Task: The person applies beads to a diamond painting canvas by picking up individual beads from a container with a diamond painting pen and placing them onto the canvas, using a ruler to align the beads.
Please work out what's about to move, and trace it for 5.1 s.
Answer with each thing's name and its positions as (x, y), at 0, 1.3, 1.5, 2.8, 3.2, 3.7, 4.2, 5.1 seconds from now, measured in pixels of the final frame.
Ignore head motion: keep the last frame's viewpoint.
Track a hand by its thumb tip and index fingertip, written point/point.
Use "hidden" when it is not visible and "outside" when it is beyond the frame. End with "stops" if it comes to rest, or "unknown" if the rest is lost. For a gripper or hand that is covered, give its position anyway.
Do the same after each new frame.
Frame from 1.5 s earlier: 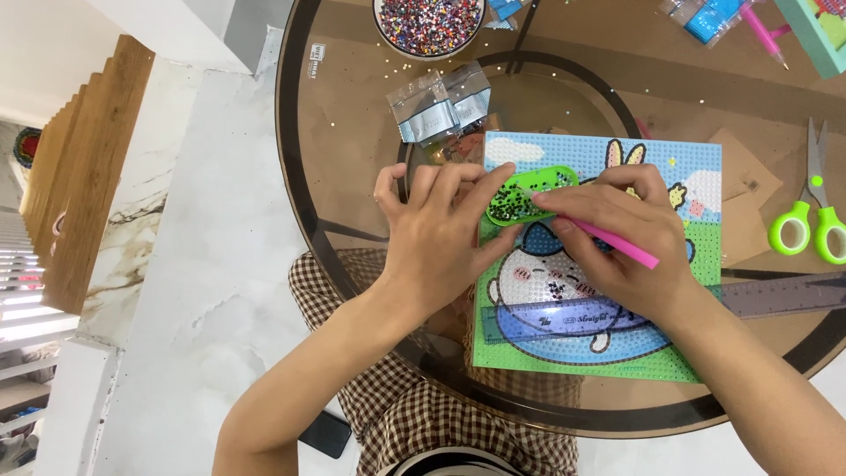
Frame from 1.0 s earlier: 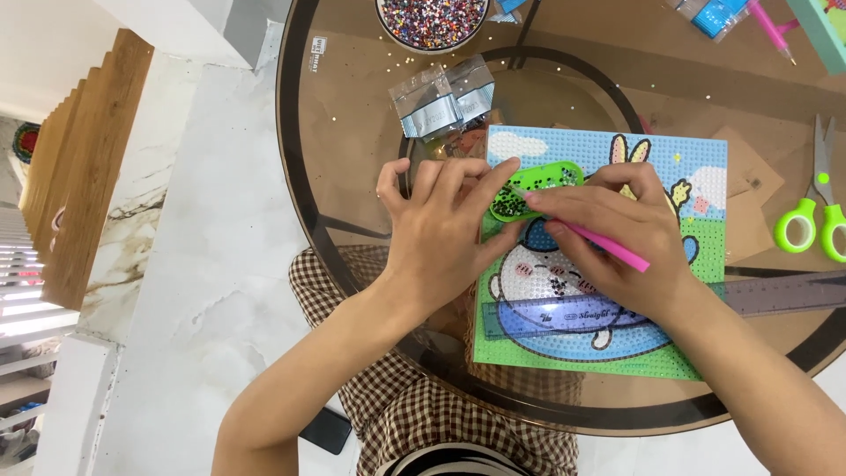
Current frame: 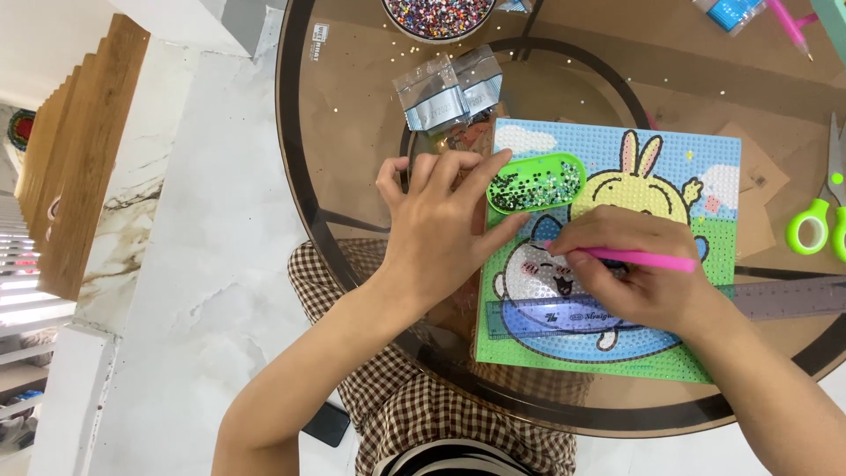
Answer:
pink diamond painting pen: (616, 255) (841, 318) (813, 344) (778, 332) outside (700, 273) (674, 284) (655, 314)
green oval bead tray: (537, 182) (535, 188) (537, 193) (537, 193) (539, 188) (591, 238) (586, 240) (585, 252)
transparent blue ruler: (685, 307) (681, 308) (676, 310) (618, 292) (685, 267) stops
left hand: (521, 209)/(505, 151) (525, 222)/(500, 141) (520, 279)/(522, 238) (463, 303)/(479, 272) (526, 214)/(505, 128) (575, 263)/(564, 203) (569, 261)/(560, 207) (563, 276)/(560, 222)
right hand: (575, 260)/(561, 257) (790, 337)/(792, 318) (758, 346)/(757, 321) (760, 334)/(730, 315) (799, 293)/(808, 294) (624, 259)/(620, 258) (600, 273)/(602, 262) (584, 297)/(582, 290)

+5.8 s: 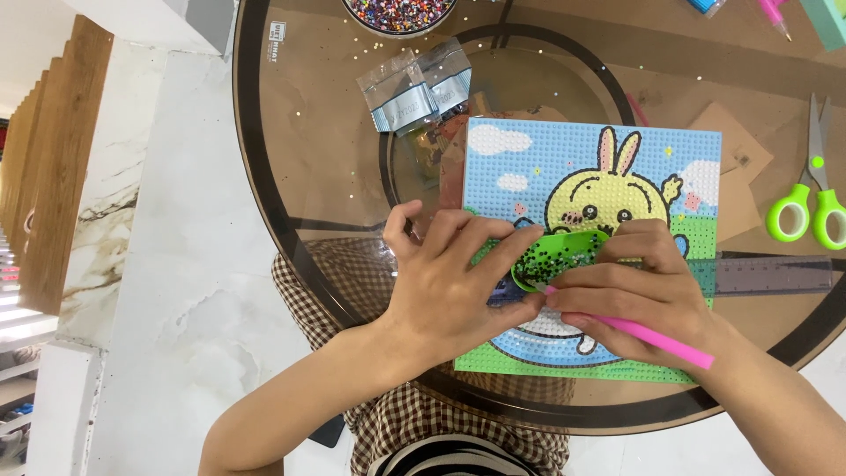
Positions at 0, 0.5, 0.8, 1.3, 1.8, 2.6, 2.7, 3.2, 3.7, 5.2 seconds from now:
pink diamond painting pen: (623, 325) (623, 325) (655, 318) (736, 380) (683, 387) (833, 345) (815, 330) (796, 377) (798, 341) (621, 290)
green oval bead tray: (560, 259) (560, 261) (556, 260) (556, 259) (559, 256) (518, 203) (518, 201) (519, 203) (519, 203) (546, 257)
transparent blue ruler: (658, 279) (658, 279) (658, 279) (658, 279) (658, 279) (632, 280) (631, 278) (614, 329) (609, 296) (656, 272)
left hand: (536, 282)/(535, 230) (536, 282)/(534, 230) (540, 282)/(531, 230) (540, 282)/(525, 230) (541, 277)/(528, 228) (510, 230)/(486, 175) (505, 228)/(485, 169) (439, 342)/(469, 326) (440, 315)/(471, 294) (528, 285)/(523, 231)
right hand: (555, 314)/(550, 301) (556, 314)/(553, 303) (573, 314)/(573, 307) (662, 380)/(651, 373) (615, 380)/(612, 363) (787, 321)/(780, 335) (744, 343)/(784, 331) (730, 368)/(760, 393) (737, 337)/(764, 356) (552, 281)/(552, 278)

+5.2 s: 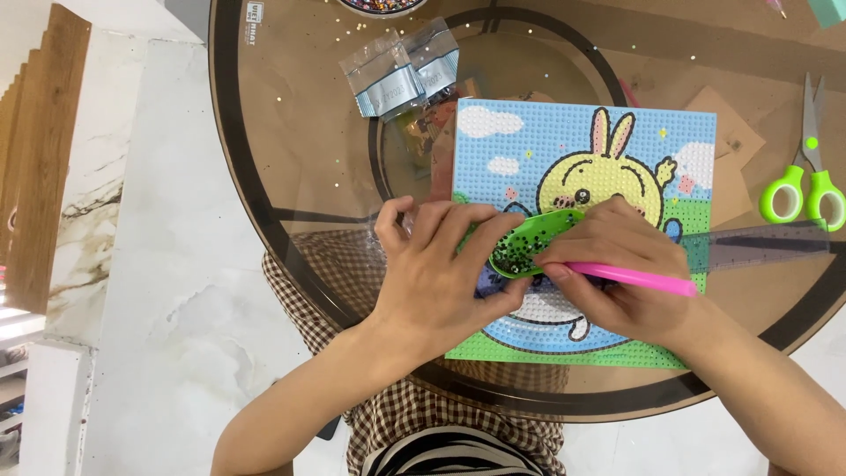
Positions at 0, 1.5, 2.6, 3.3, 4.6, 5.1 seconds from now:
pink diamond painting pen: (613, 274) (674, 370) (814, 337) (781, 286) (623, 258) (742, 368)
green oval bead tray: (538, 242) (544, 237) (489, 178) (489, 178) (524, 234) (522, 229)
transparent blue ruler: (648, 258) (648, 258) (590, 289) (589, 246) (638, 237) (638, 237)
left hand: (520, 271)/(515, 216) (525, 267)/(515, 213) (457, 327)/(468, 291) (444, 287)/(454, 256) (516, 260)/(508, 201) (516, 251)/(506, 196)
right hand: (544, 266)/(545, 263) (601, 357)/(598, 344) (739, 320)/(758, 333) (735, 278)/(738, 285) (560, 254)/(564, 239) (659, 363)/(654, 349)

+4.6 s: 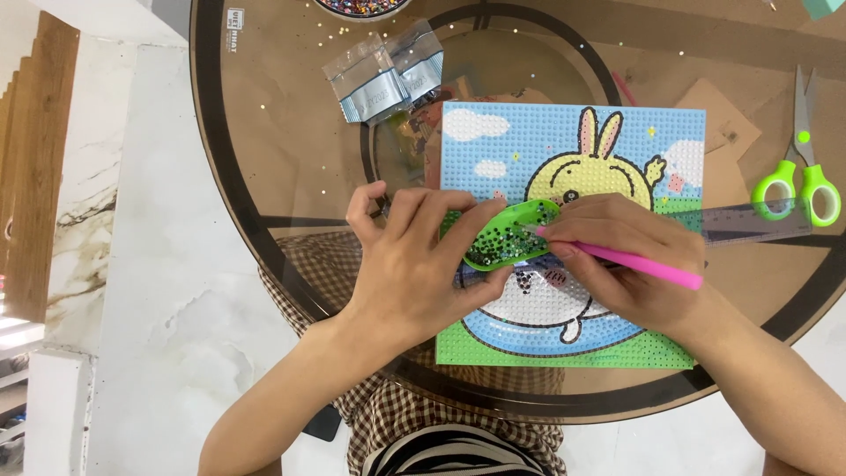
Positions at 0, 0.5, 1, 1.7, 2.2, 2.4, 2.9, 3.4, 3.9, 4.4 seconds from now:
pink diamond painting pen: (613, 257) (735, 367) (675, 383) (763, 370) (775, 269) (809, 322) (790, 350) outside (634, 259) (570, 264)
green oval bead tray: (512, 234) (510, 229) (513, 228) (508, 223) (504, 185) (506, 189) (506, 189) (506, 189) (509, 200) (509, 207)
transparent blue ruler: (632, 235) (632, 235) (632, 235) (632, 235) (603, 232) (578, 286) (580, 306) (612, 229) (628, 238) (628, 238)
left hand: (504, 261)/(495, 200) (504, 251)/(492, 196) (507, 254)/(496, 194) (505, 249)/(493, 187) (487, 256)/(487, 188) (436, 320)/(443, 283) (432, 342)/(437, 314) (491, 239)/(474, 143) (493, 220)/(486, 164) (495, 231)/(492, 175)
right hand: (550, 253)/(553, 238) (651, 363)/(647, 349) (608, 370)/(608, 365) (663, 363)/(652, 354) (737, 269)/(750, 273) (738, 312)/(760, 326) (738, 346)/(750, 354) (819, 267)/(808, 256) (560, 256)/(551, 239) (508, 255)/(507, 242)

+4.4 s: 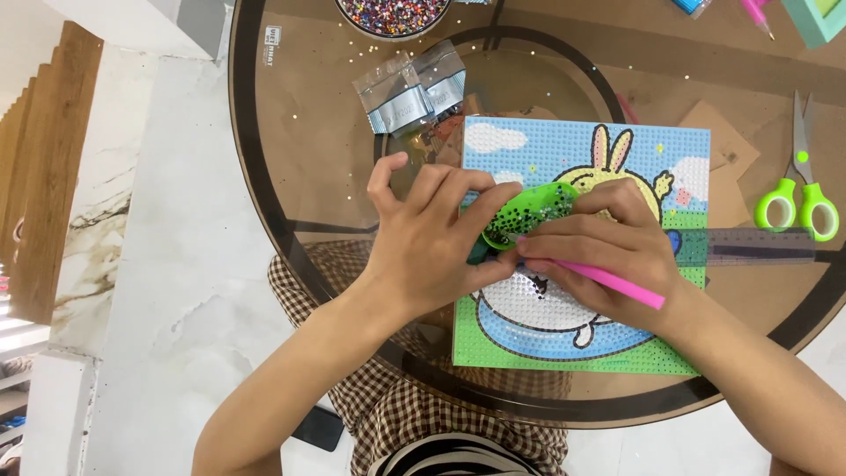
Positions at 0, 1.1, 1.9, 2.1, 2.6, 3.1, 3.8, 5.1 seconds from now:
pink diamond painting pen: (587, 271) (590, 276) (701, 359) (697, 355) (685, 360) (802, 376) (817, 380) (743, 221)
green oval bead tray: (527, 216) (529, 216) (535, 213) (534, 212) (533, 213) (544, 237) (551, 245) (535, 225)
transparent blue ruler: (648, 246) (648, 246) (648, 246) (648, 246) (648, 246) (648, 246) (597, 315) (611, 167)
left hand: (513, 239)/(512, 184) (512, 244)/(515, 185) (523, 231)/(517, 182) (521, 231)/(516, 182) (520, 232)/(515, 184) (523, 255)/(522, 189) (453, 387)/(470, 357) (503, 246)/(504, 184)
right hand: (526, 262)/(526, 249) (529, 269)/(526, 258) (633, 357)/(633, 355) (627, 353)/(629, 350) (617, 350)/(619, 349) (747, 350)/(731, 341) (761, 381)/(775, 382) (690, 210)/(646, 163)

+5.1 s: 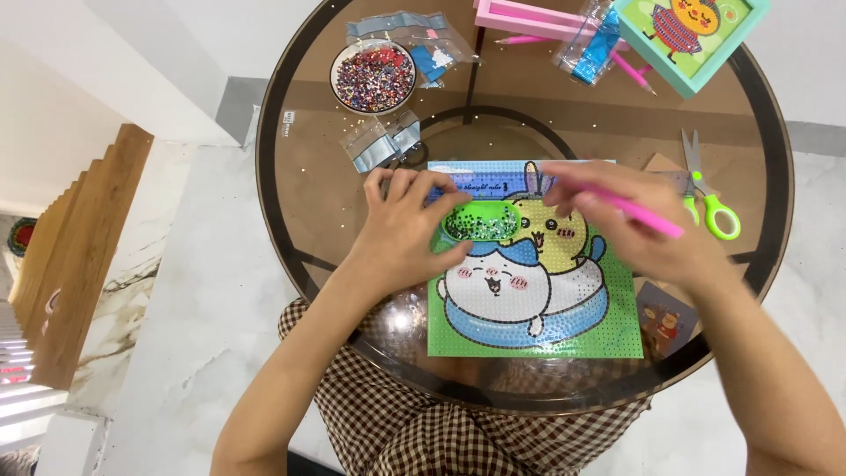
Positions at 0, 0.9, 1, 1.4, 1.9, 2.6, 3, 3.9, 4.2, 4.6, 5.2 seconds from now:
pink diamond painting pen: (616, 202) (518, 235) (522, 234) (514, 237) (525, 237) (614, 331) (610, 330) (669, 224) (669, 210) (754, 331) (702, 305)
green oval bead tray: (481, 221) (477, 221) (476, 221) (479, 221) (480, 221) (489, 215) (490, 214) (494, 233) stops
transparent blue ruler: (547, 184) (547, 184) (547, 184) (547, 184) (547, 184) (547, 184) (547, 184) (546, 181) (544, 187) (553, 282) (547, 278)
left hand: (466, 245)/(463, 198) (466, 243)/(467, 201) (466, 242)/(466, 201) (469, 241)/(467, 200) (468, 242)/(468, 200) (477, 242)/(472, 195) (477, 241)/(472, 194) (486, 269)/(478, 207) (426, 210)/(445, 189) (419, 293)/(441, 281) (429, 306)/(441, 279)
right hand: (582, 198)/(547, 170) (488, 230)/(484, 234) (491, 230)/(486, 232) (485, 235)/(480, 233) (496, 233)/(486, 233) (574, 333)/(575, 332) (569, 332)/(571, 331) (642, 227)/(648, 221) (658, 224)/(654, 214) (690, 308)/(704, 324) (680, 312)/(674, 308)

